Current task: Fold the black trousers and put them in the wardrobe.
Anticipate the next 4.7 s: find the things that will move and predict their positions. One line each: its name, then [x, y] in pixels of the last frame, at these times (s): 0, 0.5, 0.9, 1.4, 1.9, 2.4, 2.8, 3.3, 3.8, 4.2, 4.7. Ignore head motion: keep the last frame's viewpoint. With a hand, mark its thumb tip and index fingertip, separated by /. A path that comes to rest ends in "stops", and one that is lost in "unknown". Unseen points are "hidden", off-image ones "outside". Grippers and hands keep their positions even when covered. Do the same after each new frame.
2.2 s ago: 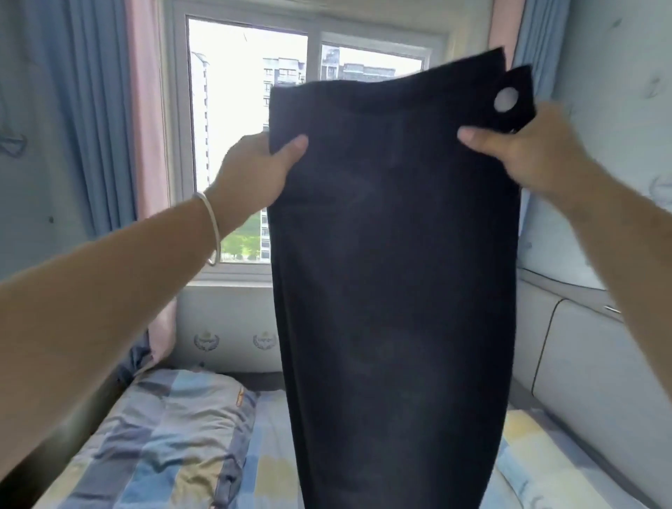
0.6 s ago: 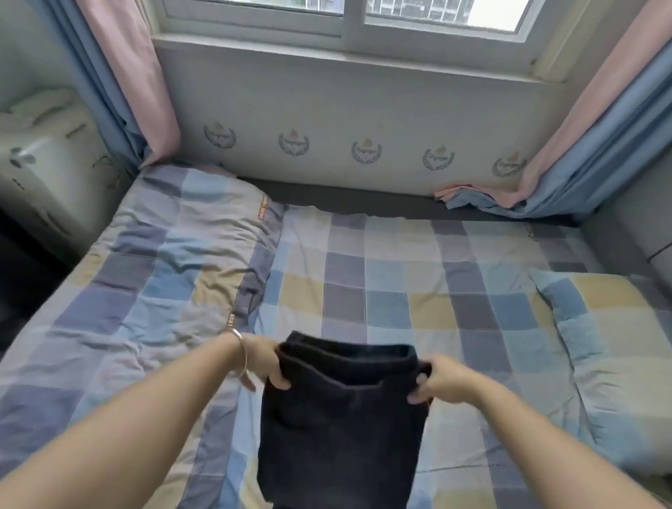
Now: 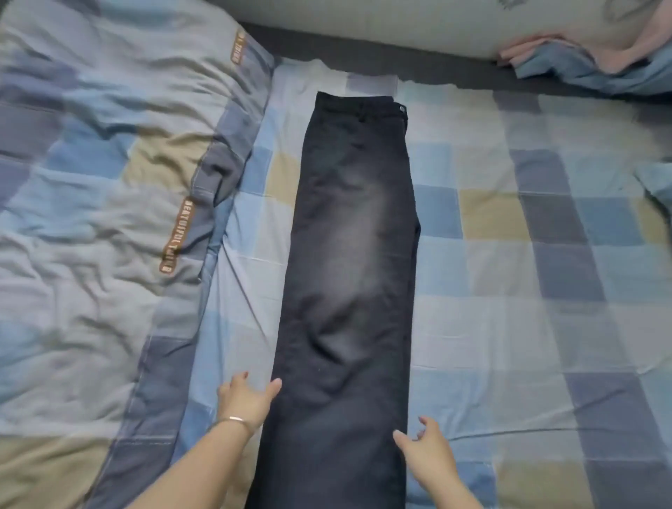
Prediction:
black trousers: [349, 304] [340, 377] [342, 407] [344, 398] [343, 382] [342, 391] [341, 399] [341, 408] [340, 417] [344, 440] [351, 363]
left hand: [278, 381]/[249, 375] outside outside [257, 493]/[266, 498] outside outside unknown
right hand: [390, 435]/[415, 420] outside outside [460, 507]/outside outside outside unknown

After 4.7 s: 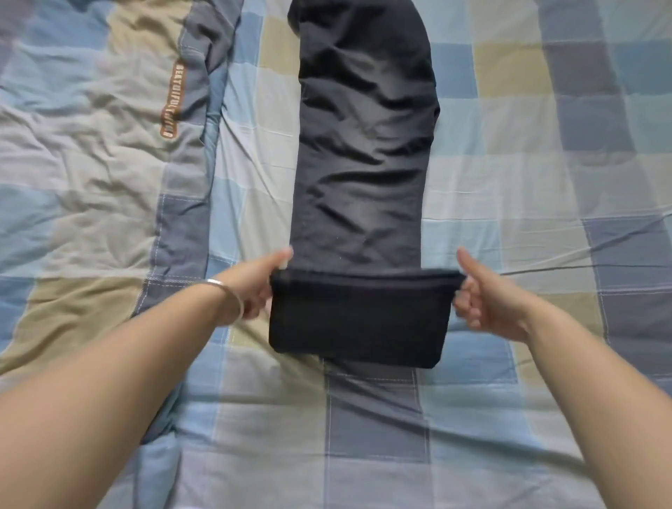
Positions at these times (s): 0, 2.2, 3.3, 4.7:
black trousers: [362, 194] [339, 265] [341, 248] [334, 289]
left hand: [291, 248]/[272, 281] [282, 438]/[266, 422] [279, 361]/[264, 385] [284, 385]/[277, 391]
right hand: [447, 249]/[450, 290] [410, 408]/[402, 398] [397, 359]/[410, 381] [413, 376]/[419, 373]

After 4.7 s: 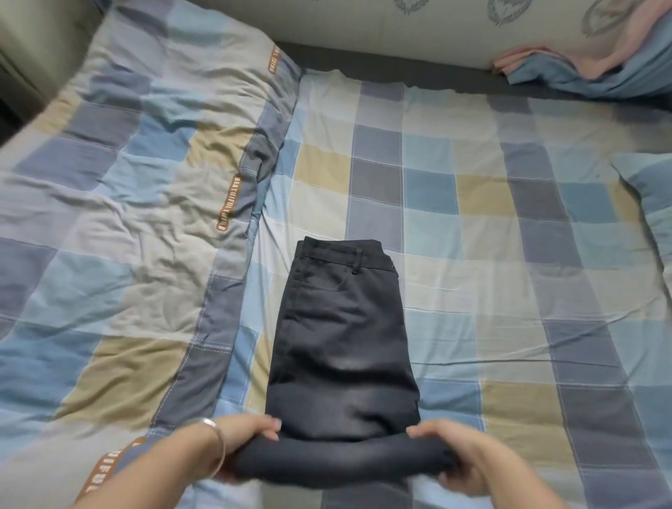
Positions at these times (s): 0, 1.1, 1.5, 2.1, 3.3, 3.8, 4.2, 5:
black trousers: [342, 367] [332, 428] [342, 383] [346, 383] hidden hidden hidden hidden
left hand: [300, 444]/[294, 449] [276, 430]/[259, 432] [302, 356]/[271, 357] [303, 351]/[284, 363] unknown
right hand: [399, 445]/[404, 443] [404, 469]/[411, 474] [382, 358]/[417, 349] [387, 378]/[388, 392] unknown

